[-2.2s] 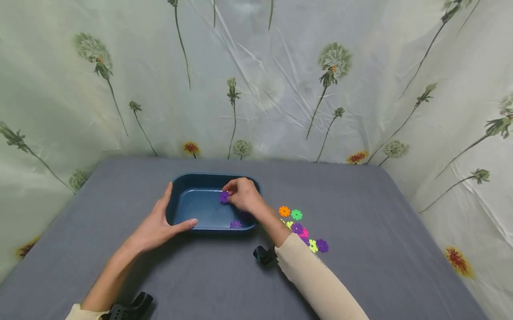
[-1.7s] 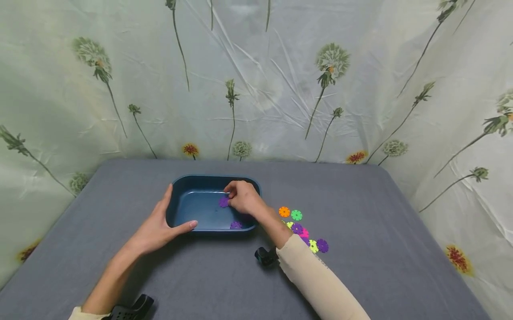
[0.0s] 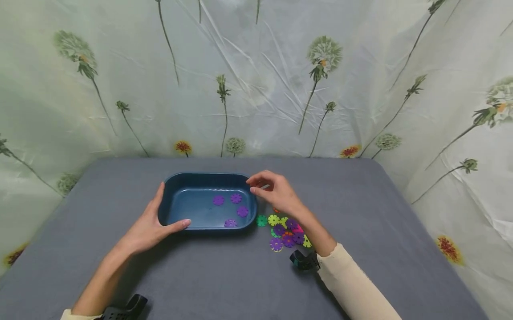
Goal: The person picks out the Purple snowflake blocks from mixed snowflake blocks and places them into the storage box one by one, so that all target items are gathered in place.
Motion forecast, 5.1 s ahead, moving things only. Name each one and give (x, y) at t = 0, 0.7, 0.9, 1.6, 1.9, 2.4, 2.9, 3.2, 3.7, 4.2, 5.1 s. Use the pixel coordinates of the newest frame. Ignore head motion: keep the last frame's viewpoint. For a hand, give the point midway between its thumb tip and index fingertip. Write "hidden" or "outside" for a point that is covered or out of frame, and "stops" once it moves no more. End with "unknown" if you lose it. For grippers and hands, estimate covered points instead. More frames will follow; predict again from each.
right hand: (247, 188) (267, 196) (273, 197) (284, 211) (289, 216) (294, 225) (293, 227) (292, 227) (292, 227) (291, 228) (287, 224)

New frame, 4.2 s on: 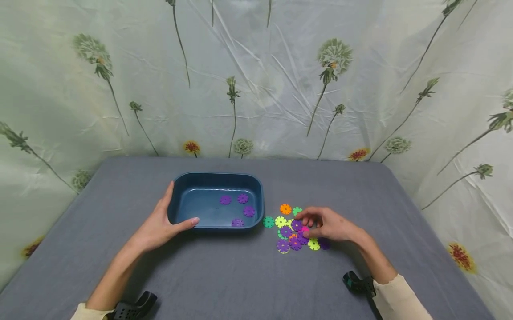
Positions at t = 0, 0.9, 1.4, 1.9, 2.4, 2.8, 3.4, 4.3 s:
purple snowflake block: (297, 226) (296, 226) (288, 213) (281, 201) (273, 196) (264, 197) (254, 194) (244, 195)
right hand: (298, 229) (294, 225) (287, 213) (280, 200) (271, 194) (262, 195) (253, 196) (241, 195)

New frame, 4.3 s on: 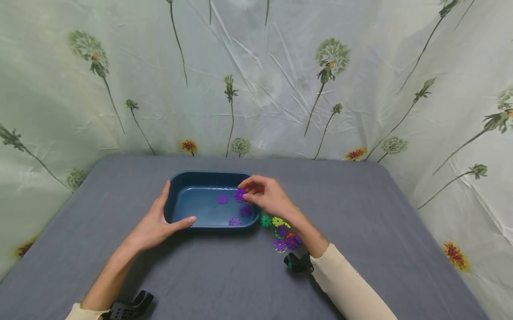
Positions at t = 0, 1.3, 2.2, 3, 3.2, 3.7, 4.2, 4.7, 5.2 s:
purple snowflake block: (241, 195) (224, 209) (222, 219) stops
right hand: (238, 194) (220, 210) (220, 217) (220, 207) (222, 204) (238, 201) (258, 202) (277, 206) (287, 218)

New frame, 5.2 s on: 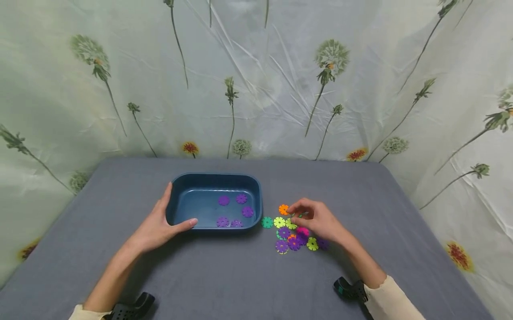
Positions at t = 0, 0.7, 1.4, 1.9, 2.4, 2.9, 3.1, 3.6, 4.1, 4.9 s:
purple snowflake block: (322, 243) (322, 243) (322, 243) (322, 243) (325, 237) (317, 221) (313, 216) (302, 209) (287, 205) (265, 196)
right hand: (288, 219) (300, 229) (306, 240) (312, 247) (315, 242) (313, 218) (309, 216) (301, 209) (290, 206) (265, 196)

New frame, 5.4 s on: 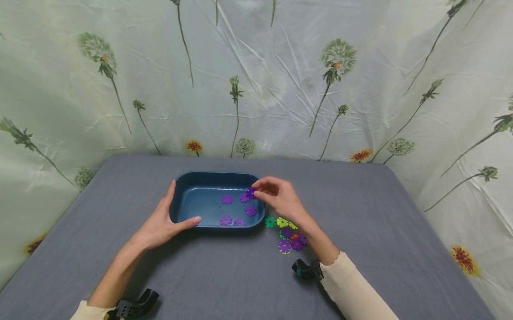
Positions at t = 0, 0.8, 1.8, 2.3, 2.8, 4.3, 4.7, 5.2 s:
purple snowflake block: (252, 193) (229, 196) (218, 206) stops
right hand: (251, 193) (229, 197) (217, 204) (218, 203) (222, 198) (279, 214) (285, 222) (285, 233)

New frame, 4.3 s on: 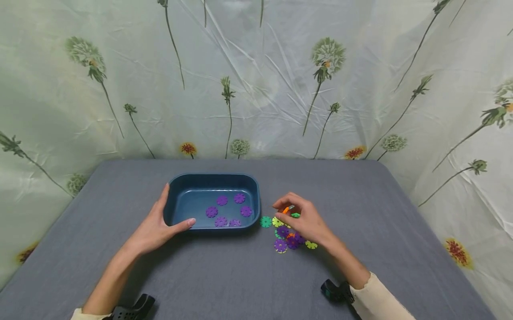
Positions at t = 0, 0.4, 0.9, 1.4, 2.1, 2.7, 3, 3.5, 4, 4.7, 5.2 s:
purple snowflake block: (283, 231) (283, 231) (283, 231) (284, 230) (278, 221) (268, 202) (261, 199) (247, 195) (234, 198) (229, 207) (228, 208)
right hand: (273, 213) (279, 221) (280, 232) (279, 232) (278, 224) (268, 204) (259, 199) (244, 195) (231, 198) (226, 205) (225, 206)

